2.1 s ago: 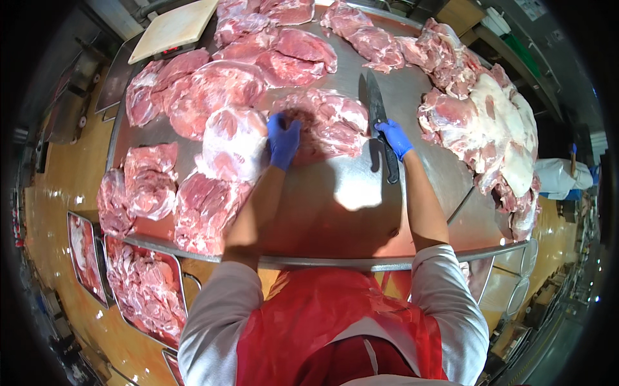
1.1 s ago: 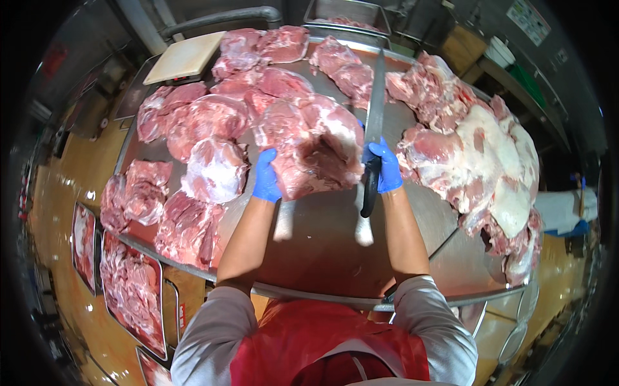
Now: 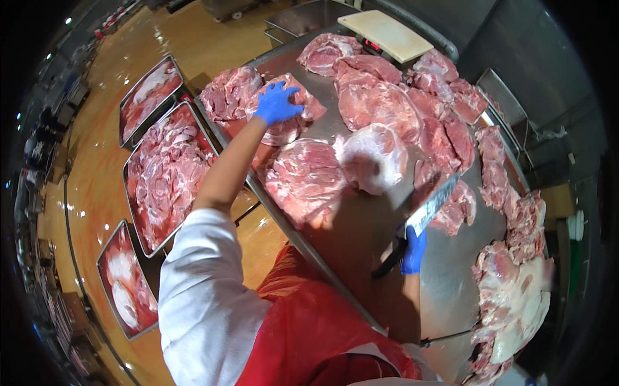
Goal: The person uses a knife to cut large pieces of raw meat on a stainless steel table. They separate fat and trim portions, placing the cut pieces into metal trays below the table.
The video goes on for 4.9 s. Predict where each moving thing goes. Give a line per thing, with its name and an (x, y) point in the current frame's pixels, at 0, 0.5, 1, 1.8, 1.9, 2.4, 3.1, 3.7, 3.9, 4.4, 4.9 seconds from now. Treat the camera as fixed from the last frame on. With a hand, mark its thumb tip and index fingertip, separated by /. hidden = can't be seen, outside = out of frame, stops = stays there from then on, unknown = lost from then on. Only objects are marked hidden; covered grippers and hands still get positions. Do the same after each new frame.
large black-handled knife: (418, 224) (355, 179) (384, 169) (446, 218) (450, 204) (453, 209) (432, 245) (373, 136) (377, 145) (375, 146) (363, 125)
folded pink meat cut: (288, 109) (275, 128) (272, 127) (273, 138) stops
large broad meat slab: (379, 106) (379, 106) (379, 106) (376, 117) (375, 117) (374, 132) (374, 132) (377, 130) (378, 136) (379, 136) (357, 117)
oblong lean meat cut: (368, 69) (368, 69) (368, 69) (377, 73) (369, 73) (330, 99) (330, 99) (344, 93) (347, 90) (342, 80) (344, 69)
marbled rounded meat cut: (327, 53) (327, 53) (327, 53) (327, 53) (327, 53) (336, 59) (309, 69) (294, 65) stops
left hand: (301, 113)/(296, 94) (279, 136)/(277, 125) (318, 122)/(312, 116) (390, 68)/(384, 77) (376, 64)/(371, 74) (354, 56)/(358, 45) (317, 64)/(318, 54) (340, 106)/(346, 80) (336, 94)/(341, 69) (321, 90)/(326, 67) (319, 104)/(314, 93)
right hand: (410, 228)/(410, 222) (343, 193)/(345, 188) (371, 176)/(377, 169) (446, 215)/(447, 213) (450, 202)/(451, 200) (453, 208)/(453, 207) (426, 244)/(431, 239) (371, 132)/(370, 133) (373, 141)/(372, 141) (369, 142)/(369, 141) (363, 127)/(357, 125)

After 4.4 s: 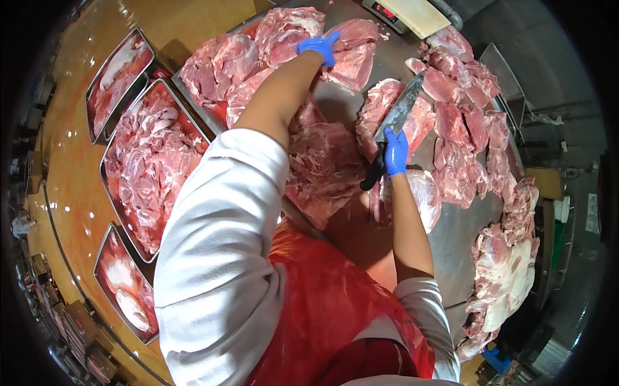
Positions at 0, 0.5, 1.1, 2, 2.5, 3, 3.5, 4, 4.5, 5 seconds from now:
large black-handled knife: (391, 131) (385, 113) (466, 203) (481, 162) (472, 152) (502, 176) (496, 155) (444, 259) (433, 249) (447, 226)
ragged boneless meat cut: (458, 173) (458, 173) (450, 175) (458, 156) (449, 146) (455, 151) stops
round meat cut with white membrane: (414, 200) (414, 200) (414, 200) (414, 200) (414, 200) (414, 200) (414, 200) (411, 201) (403, 195) (402, 193)
large broad meat slab: (392, 118) (375, 100) (391, 112) stops
oblong lean meat cut: (352, 52) (348, 40) stops
small meat cut with silverskin: (448, 66) (448, 66) (451, 79) (406, 57) (393, 48) (398, 51) (400, 50) (412, 60) stops
flat pink meat slice: (436, 84) (436, 84) (429, 82) (411, 95) (403, 82) (410, 84) stops
dark red lobed meat cut: (460, 125) (460, 125) (460, 125) (451, 121) (442, 107) stops
long ragged meat cut: (497, 152) (497, 152) (497, 152) (497, 152) (497, 152) (492, 143) (492, 127) (493, 141) stops
left hand: (327, 63)/(332, 35) (331, 83)/(322, 68) (466, 112)/(471, 95) (444, 102)/(444, 81) (423, 82)/(427, 63) (427, 88)/(431, 69) (422, 81)/(432, 68) (389, 202)/(406, 175) (366, 225)/(380, 192) (370, 210)/(368, 183)
right hand: (385, 127)/(383, 124) (385, 116)/(377, 111) (467, 198)/(465, 195) (481, 163)/(479, 159) (472, 150)/(468, 146) (504, 173)/(501, 172) (498, 154)/(494, 150) (445, 260)/(440, 251) (429, 254)/(428, 246) (444, 231)/(444, 221)

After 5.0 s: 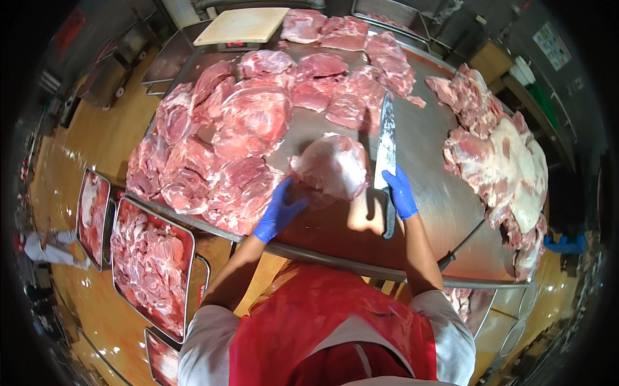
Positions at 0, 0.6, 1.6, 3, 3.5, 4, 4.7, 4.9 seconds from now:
large black-handled knife: (386, 166) (378, 158) (361, 160) (366, 163) (361, 160) (365, 161) (364, 162) (360, 158)
left hand: (303, 201)/(291, 180) (324, 214)/(312, 175) (324, 203)/(317, 173) (324, 144)/(317, 122) (315, 206)/(314, 179) (277, 184)/(261, 159) (330, 102)/(324, 75) (340, 57)/(333, 34)
right hand: (385, 173)/(381, 164) (372, 159)/(370, 158) (358, 160)/(359, 153) (359, 162)/(364, 154) (357, 160)/(359, 156) (361, 157)/(363, 152) (361, 164)/(367, 157) (356, 161)/(358, 154)

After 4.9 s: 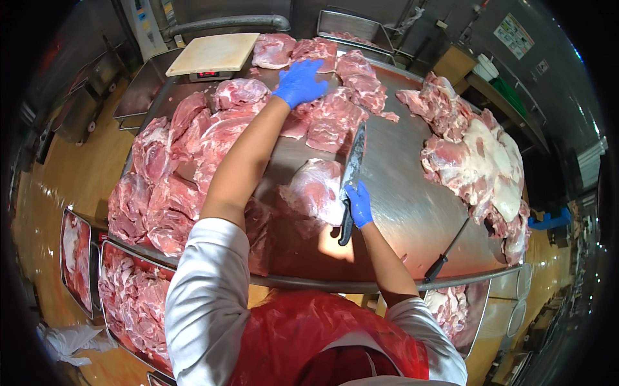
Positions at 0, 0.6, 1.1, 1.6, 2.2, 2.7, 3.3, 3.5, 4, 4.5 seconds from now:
large black-handled knife: (350, 183) (366, 197) (407, 221) (426, 227) (447, 237) (431, 234) (442, 242) (444, 243) (450, 239) (449, 247)
round meat cut with white membrane: (315, 193) (331, 200) (384, 208) (417, 187) (432, 177) stops
left hand: (328, 86)/(320, 62) (327, 186)/(319, 173) (375, 201)/(369, 186) (399, 196)/(388, 178) (394, 194)/(389, 176) (290, 175)/(256, 170) (351, 132)/(318, 114) (328, 145)/(290, 136) (299, 153)/(268, 143) (385, 150)/(361, 125)
right hand: (346, 186)/(347, 179) (369, 198)/(366, 198) (407, 216)/(402, 215) (426, 229)/(420, 227) (450, 236)/(444, 236) (431, 235)/(426, 236) (442, 242)/(437, 243) (444, 244)/(440, 245) (450, 240)/(445, 242) (452, 250)/(447, 248)

